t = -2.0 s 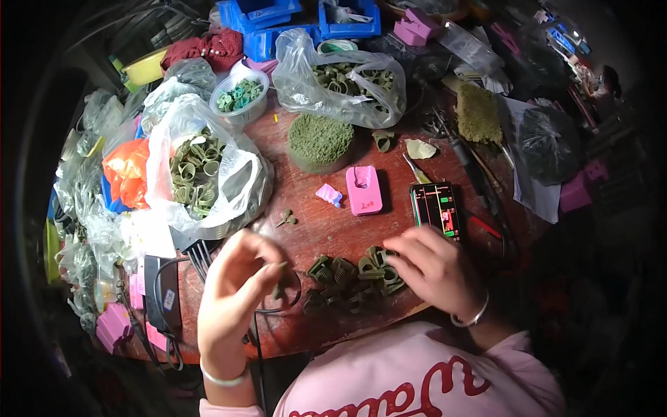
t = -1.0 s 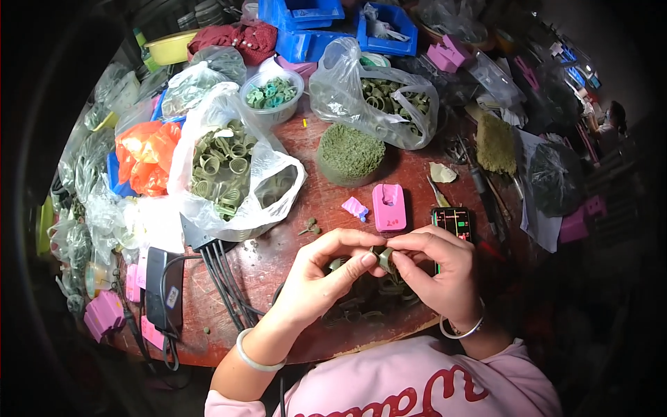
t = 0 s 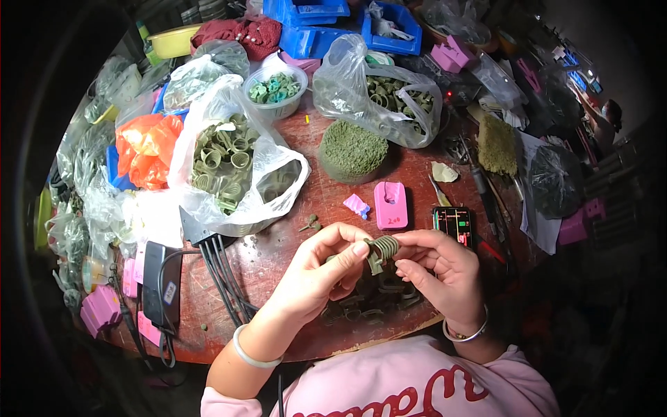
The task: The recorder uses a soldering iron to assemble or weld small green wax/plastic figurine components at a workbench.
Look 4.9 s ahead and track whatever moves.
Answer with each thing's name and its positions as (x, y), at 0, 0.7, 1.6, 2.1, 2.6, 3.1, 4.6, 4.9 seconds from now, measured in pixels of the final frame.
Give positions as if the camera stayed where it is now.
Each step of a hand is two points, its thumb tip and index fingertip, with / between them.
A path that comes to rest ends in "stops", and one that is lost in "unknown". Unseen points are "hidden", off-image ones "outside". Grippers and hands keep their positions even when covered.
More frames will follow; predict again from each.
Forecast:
olive green ribbed wax ring: (381, 251) (389, 250) (392, 249) (394, 251) (394, 249) (389, 246) (371, 239) (370, 237)
black-handled soldering iron: (476, 173) (476, 173) (476, 173) (476, 173) (476, 173) (476, 173) (434, 186) (420, 181)
left hand: (363, 246)/(369, 243) (375, 259)/(386, 242) (386, 275)/(384, 240) (383, 276)/(384, 241) (385, 279)/(384, 240) (381, 270)/(379, 230) (371, 260)/(360, 244) (371, 258)/(358, 241)
right hand: (400, 266)/(396, 237) (405, 257)/(397, 252) (405, 257)/(400, 251) (407, 256)/(401, 255) (406, 258)/(401, 255) (397, 261)/(394, 245) (446, 204)/(453, 190) (430, 197)/(437, 185)

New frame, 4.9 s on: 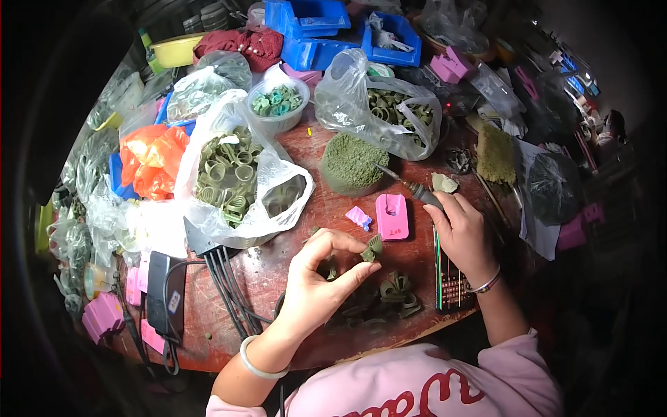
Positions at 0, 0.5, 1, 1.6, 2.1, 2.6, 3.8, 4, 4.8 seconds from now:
black-handled soldering iron: (420, 192) (419, 192) (431, 210) (429, 258) (427, 258) (435, 219) (421, 197) (423, 191) (426, 192)
left hand: (373, 269)/(361, 252) (368, 266)/(357, 249) (360, 259)/(351, 249) (363, 261)/(359, 247) (363, 262)/(359, 249) (364, 261)/(359, 246) (359, 260)/(353, 245) stops
right hand: (430, 207)/(436, 196) (431, 205)/(436, 201) (440, 221)/(447, 221) (436, 269)/(448, 257) (434, 269)/(447, 259) (441, 235)/(448, 222) (433, 212)/(435, 196) (437, 207)/(439, 190) (436, 207)/(439, 194)

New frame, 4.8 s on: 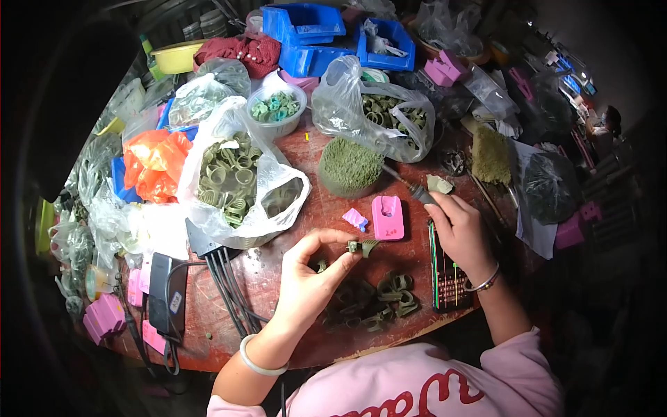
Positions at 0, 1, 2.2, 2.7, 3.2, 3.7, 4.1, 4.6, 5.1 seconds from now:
olive green ribbed wax ring: (363, 247) (368, 253) (353, 241) (354, 239) (379, 259) (369, 257) (342, 238) (350, 249) (357, 268)
olive green ribbed wax ring: hidden hidden hidden hidden hidden hidden (401, 281) (395, 264) (385, 267)
olive green ribbed wax ring: (319, 266) (323, 268) hidden hidden (326, 273) (331, 265) (318, 264) (332, 262) (342, 273)
black-handled soldering iron: (419, 193) hidden (492, 180) (472, 183) stops
left hand: (355, 258)/(350, 244) (357, 262)/(356, 246) (340, 246)/(339, 241) (341, 242)/(349, 243) (364, 269)/(362, 254) (362, 264)/(357, 251) (324, 232)/(324, 230) (357, 259)/(356, 240) (374, 288)/(372, 251)

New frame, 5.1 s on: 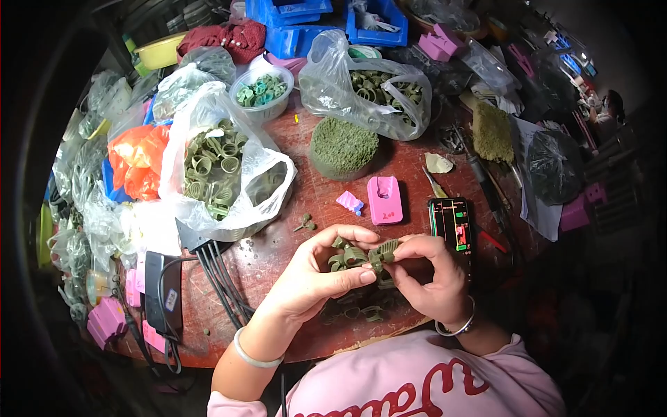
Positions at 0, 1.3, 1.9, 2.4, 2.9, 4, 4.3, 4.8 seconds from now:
olive green ribbed wax ring: (353, 255) (350, 253) (339, 242) (333, 239) (336, 237) (337, 238) (337, 238) (330, 250)
olive green ribbed wax ring: (384, 253) (380, 249) (368, 242) (359, 234) (360, 233) (363, 234) (362, 233) (358, 227)
olive green ribbed wax ring: (338, 262) (333, 256) (326, 254) (320, 247) (322, 244) (324, 246) (324, 245) (321, 267)
black-handled soldering iron: (475, 165) (475, 165) (475, 165) (428, 181) (434, 235) (429, 240) (432, 241) (442, 233)
left hand: (371, 278)/(369, 237) (371, 276)/(364, 230) (359, 265)/(358, 230) (352, 254)/(350, 222) (349, 252)/(352, 218) (353, 259)/(355, 221) (352, 258)/(354, 221) (330, 219)/(345, 222)
right hand: (393, 267)/(400, 250) (396, 249)/(388, 252) (463, 192)/(463, 185) (443, 202)/(446, 185) (434, 246)/(452, 230) (429, 252)/(452, 240) (432, 253)/(455, 241) (441, 244)/(461, 234)

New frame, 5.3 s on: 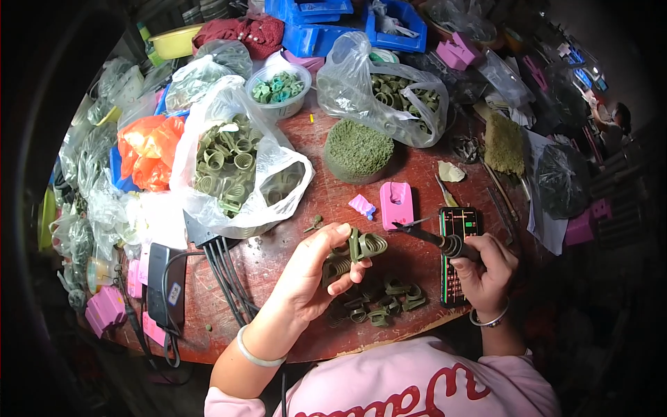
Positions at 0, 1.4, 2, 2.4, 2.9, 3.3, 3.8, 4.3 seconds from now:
olive green ribbed wax ring: (340, 262) (342, 262) (341, 259) (334, 240) (339, 258) (343, 257) hidden hidden
black-handled soldering iron: (451, 245) (437, 253) (443, 200) (424, 186) (450, 217) (451, 237) (446, 258) (440, 260)
left hand: (342, 227)/(356, 242) (344, 227)/(361, 242) (343, 226)/(361, 235) (350, 230)/(359, 227) (345, 225)/(354, 227) (351, 231)/(362, 227) (354, 239)/(369, 236) (355, 241)/(370, 238)
right hand: (446, 259)/(467, 246) (433, 266)/(461, 251) (451, 220)/(462, 203) (439, 206)/(443, 186) (458, 230)/(470, 217) (458, 248)/(473, 230) (451, 268)/(470, 245) (444, 272)/(463, 251)

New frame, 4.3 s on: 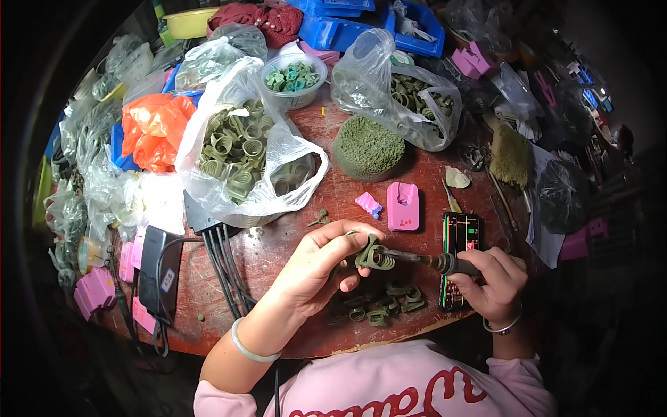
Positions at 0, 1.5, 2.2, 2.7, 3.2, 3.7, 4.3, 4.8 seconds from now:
olive green ribbed wax ring: (375, 256) (376, 246) (377, 247) (381, 248) (380, 249) (370, 239) (341, 230) (347, 229)
olive green ribbed wax ring: hidden hidden hidden hidden hidden hidden (370, 282) (380, 271)
left hand: (362, 238)/(377, 237) (353, 233)/(364, 220) (354, 233)/(363, 221) (354, 236)/(363, 222) (358, 238)/(362, 224) (345, 227)/(347, 213) (332, 224)/(329, 215) (342, 256)/(336, 244)

